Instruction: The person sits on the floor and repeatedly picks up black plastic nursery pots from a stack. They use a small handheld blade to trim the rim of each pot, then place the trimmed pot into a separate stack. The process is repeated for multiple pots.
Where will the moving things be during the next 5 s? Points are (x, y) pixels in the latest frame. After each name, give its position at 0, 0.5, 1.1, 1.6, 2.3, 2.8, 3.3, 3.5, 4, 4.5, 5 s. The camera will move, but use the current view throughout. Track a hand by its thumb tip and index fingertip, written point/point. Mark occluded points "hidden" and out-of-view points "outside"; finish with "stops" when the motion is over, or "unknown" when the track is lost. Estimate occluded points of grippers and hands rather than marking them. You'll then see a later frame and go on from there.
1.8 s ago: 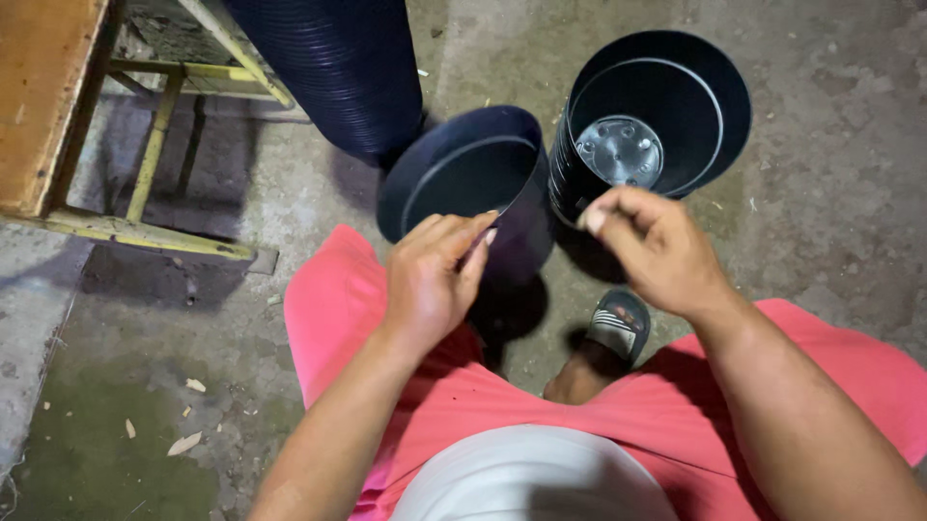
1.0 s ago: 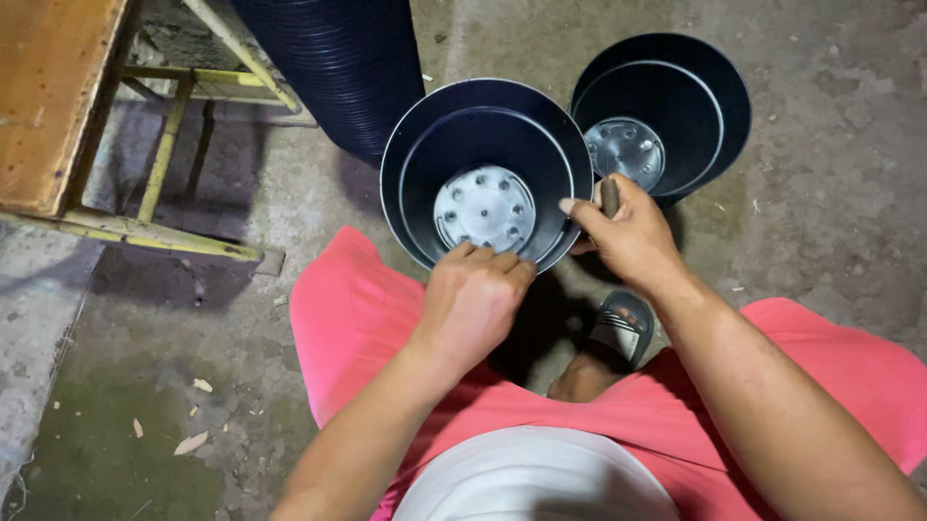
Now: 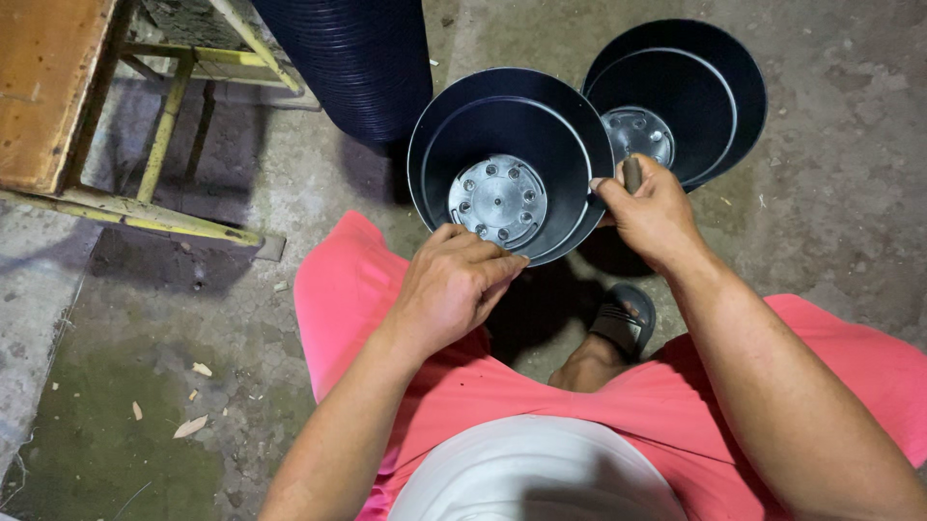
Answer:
black plastic nursery pot: (508, 169) (502, 169) (499, 213) (495, 212) (498, 201) (505, 18) outside outside stops
black plastic nursery pot: (674, 104) (674, 104) (674, 104) (674, 104) (674, 104) (674, 104) (674, 104) (674, 104) (676, 106) (674, 107) (672, 41)
small handheld blade: (632, 174) (628, 171) (543, 244) (540, 246) (555, 247) (614, 223) (610, 248) (639, 188) (833, 95) (839, 96) (804, 121)
left hand: (510, 281)/(521, 263) (512, 258)/(517, 246) (511, 243)/(513, 229) (513, 247)/(515, 231) (514, 254)/(520, 236) (510, 186)/(535, 149) unknown
right hand: (595, 181)/(615, 190) (596, 164)/(606, 188) (533, 252)/(535, 234) (529, 252)/(532, 236) (547, 260)/(548, 247) (613, 234)/(607, 218) (595, 253)/(596, 237) (639, 203)/(635, 188) (830, 101)/(827, 94) (837, 101)/(829, 98) (790, 127)/(793, 109)

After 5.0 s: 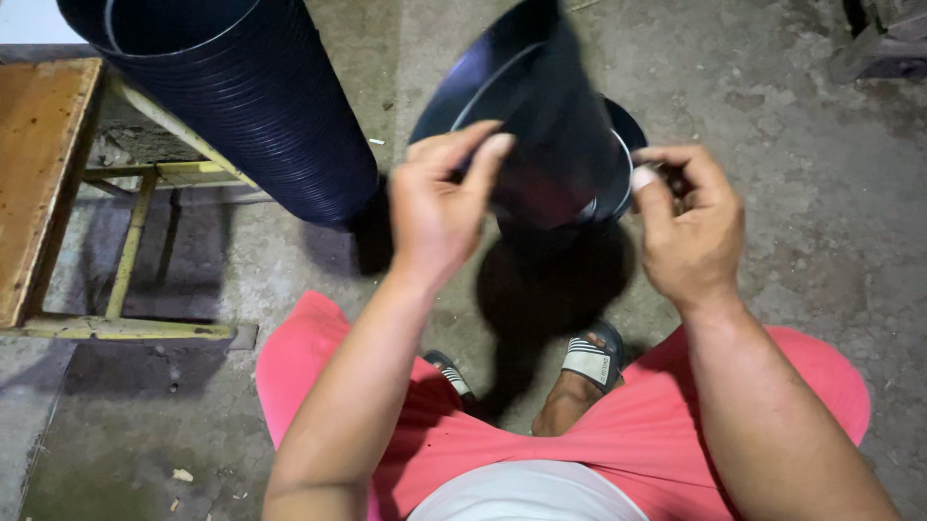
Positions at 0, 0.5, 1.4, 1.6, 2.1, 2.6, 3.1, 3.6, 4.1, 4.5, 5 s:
black plastic nursery pot: (529, 123) (441, 239) (448, 258) (432, 252) (438, 261) (410, 241) (439, 221) (442, 236) (442, 239) (442, 290) (431, 272)
small handheld blade: (652, 168) (503, 255) (493, 274) (493, 278) (490, 285) (540, 243) (572, 207) (566, 217) (566, 221) (486, 294) (478, 299)
left hand: (505, 154)/(498, 136) (440, 257)/(433, 239) (461, 279)/(458, 262) (462, 286)/(462, 270) (459, 298)/(462, 281) (460, 288)/(456, 270) (458, 332)/(469, 309) (458, 343)/(464, 328) (460, 340)/(464, 322) (437, 294)/(437, 279) (448, 298)/(448, 284)
right hand: (643, 174)/(641, 159) (496, 264)/(494, 242) (484, 280)/(483, 262) (483, 289)/(488, 271) (482, 295)/(486, 280) (514, 246)/(526, 255) (540, 215)/(555, 222) (532, 228)/(547, 227) (534, 225)/(546, 233) (483, 301)/(481, 283) (468, 305)/(467, 287)

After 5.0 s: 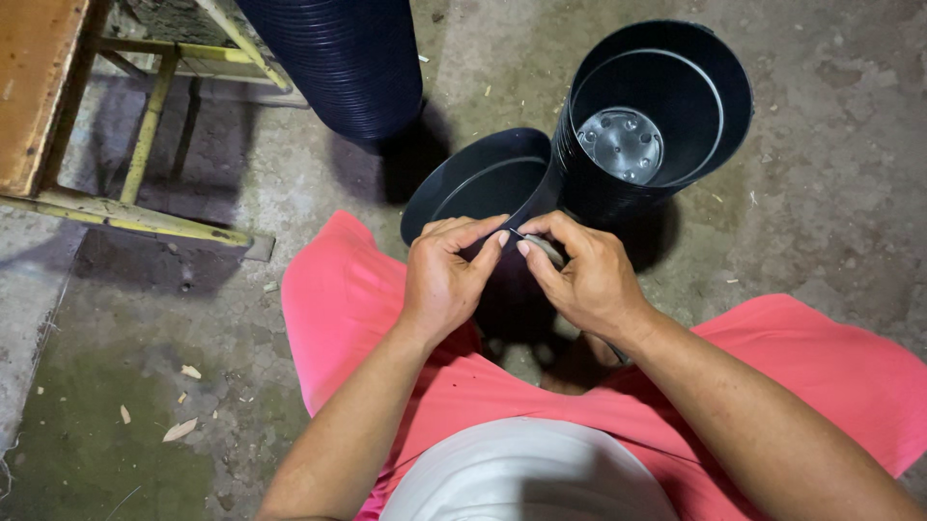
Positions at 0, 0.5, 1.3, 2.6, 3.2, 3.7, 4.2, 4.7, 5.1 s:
black plastic nursery pot: (490, 205) (476, 200) (474, 204) (504, 165) (501, 167) (481, 222) (478, 218) (466, 216) (459, 219)
small handheld blade: (537, 243) (539, 249) (579, 257) (624, 182) (620, 182) (533, 244) (525, 249) stops
left hand: (504, 237)/(506, 221) (513, 256)/(520, 234) (509, 249)/(512, 225) (494, 276)/(507, 259) (492, 277)/(502, 259) (481, 234)/(486, 223) (489, 242)/(494, 227) (491, 255)/(496, 237) (502, 265)/(506, 239)
right hand: (525, 248)/(526, 228) (522, 250)/(534, 239) (589, 251)/(568, 250) (588, 189)/(607, 192) (586, 188)/(599, 188) (524, 250)/(523, 228) (511, 254)/(513, 237) (510, 259)/(517, 246) (514, 256)/(523, 245)

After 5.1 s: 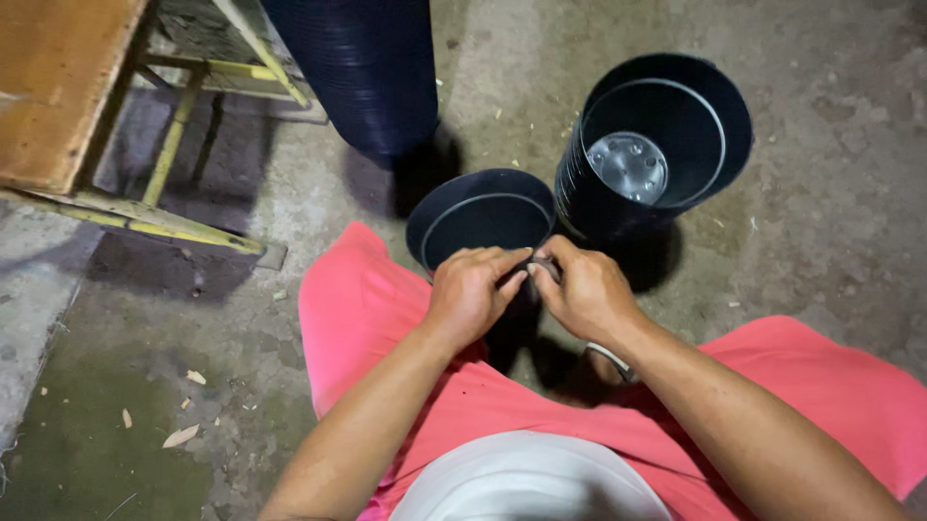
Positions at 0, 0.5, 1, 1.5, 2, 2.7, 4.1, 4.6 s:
black plastic nursery pot: (482, 232) (500, 130) outside outside outside outside hidden hidden
black plastic nursery pot: (662, 136) (662, 136) (662, 136) (670, 128) (665, 131) (632, 124) (548, 212) (527, 220)
small handheld blade: (546, 265) (665, 259) (654, 241) (702, 201) (709, 195) (718, 190) (605, 264) (581, 266)
left hand: (523, 277)/(528, 252) (526, 232)/(560, 189) outside (653, 222)/(652, 194) (656, 205)/(647, 201) (623, 151)/(625, 131) (569, 261)/(577, 246) (547, 275)/(558, 256)
right hand: (534, 269)/(543, 259) (663, 263)/(647, 249) (642, 244)/(640, 233) (682, 197)/(681, 178) (691, 196)/(687, 180) (701, 195)/(704, 175) (590, 267)/(602, 253) (569, 274)/(577, 259)

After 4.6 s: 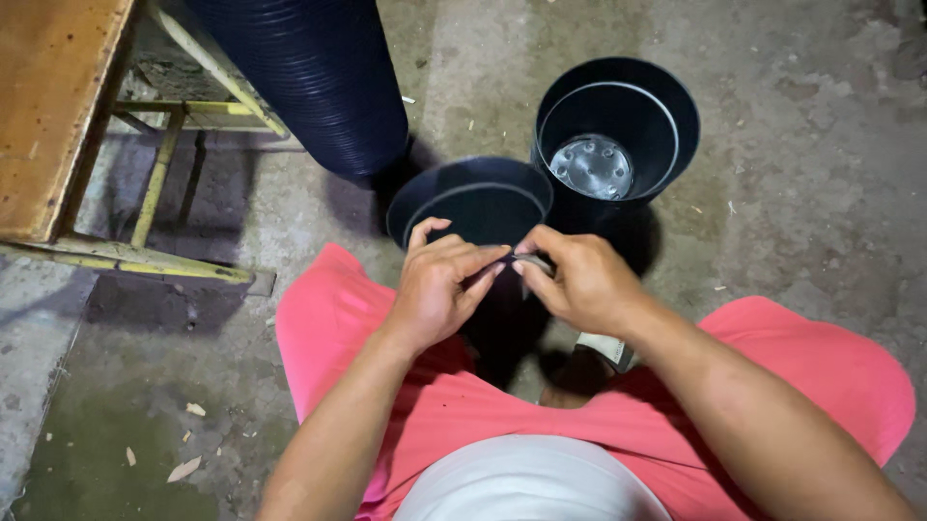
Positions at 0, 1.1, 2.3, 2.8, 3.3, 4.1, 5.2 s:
black plastic nursery pot: (474, 220) (528, 196) (449, 252) (458, 248) (455, 245) (447, 241) (478, 217)
small handheld blade: (530, 260) (675, 158) (550, 237) (507, 273) (510, 272) (513, 271) (596, 190)
left hand: (498, 272)/(506, 253) (471, 310)/(485, 287) (465, 276)/(465, 261) (474, 270)/(474, 255) (475, 271)/(477, 257) (491, 279)/(493, 262) (498, 318)/(507, 303)
right hand: (519, 269)/(526, 254) (630, 160)/(654, 181) (546, 241)/(544, 228) (495, 278)/(495, 259) (499, 277)/(499, 259) (499, 277)/(509, 266) (566, 194)/(577, 194)

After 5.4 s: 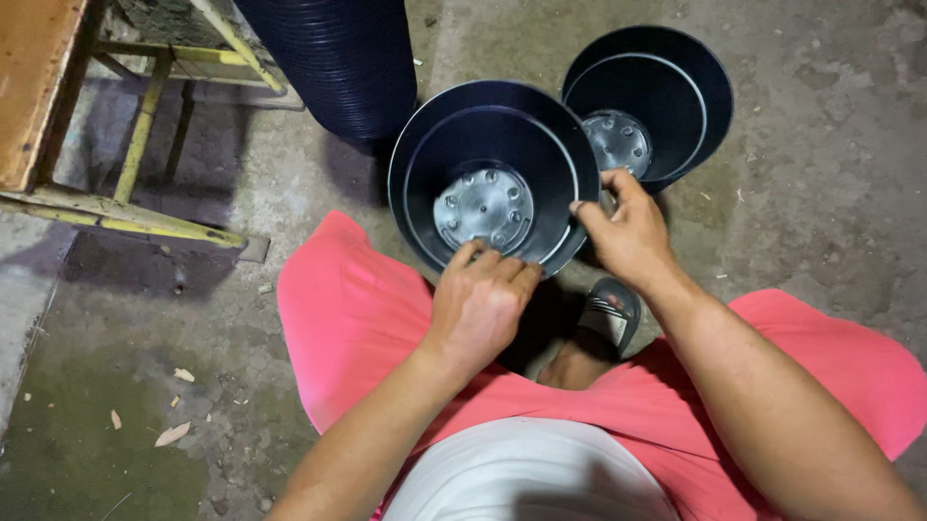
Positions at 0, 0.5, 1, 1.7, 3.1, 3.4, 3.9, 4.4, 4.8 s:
black plastic nursery pot: (494, 181) (501, 177) (498, 178) (493, 189) (478, 226) (470, 224) outside outside outside
small handheld blade: (605, 198) (611, 188) (608, 187) (602, 188) (525, 257) (527, 260) (680, 221) (647, 202) (771, 106)
left hand: (524, 284)/(533, 270) (496, 289)/(509, 266) (497, 289)/(507, 272) (502, 286)/(509, 270) (499, 260)/(505, 242) (511, 271)/(513, 249) (491, 169)/(518, 141) outside (624, 188)/(625, 153)
right hand: (575, 203)/(585, 189) (584, 189)/(595, 178) (582, 190)/(590, 178) (580, 181)/(584, 185) (519, 264)/(527, 248) (518, 260)/(528, 248) (659, 223)/(650, 207) (639, 208)/(636, 194) (774, 119)/(771, 114)

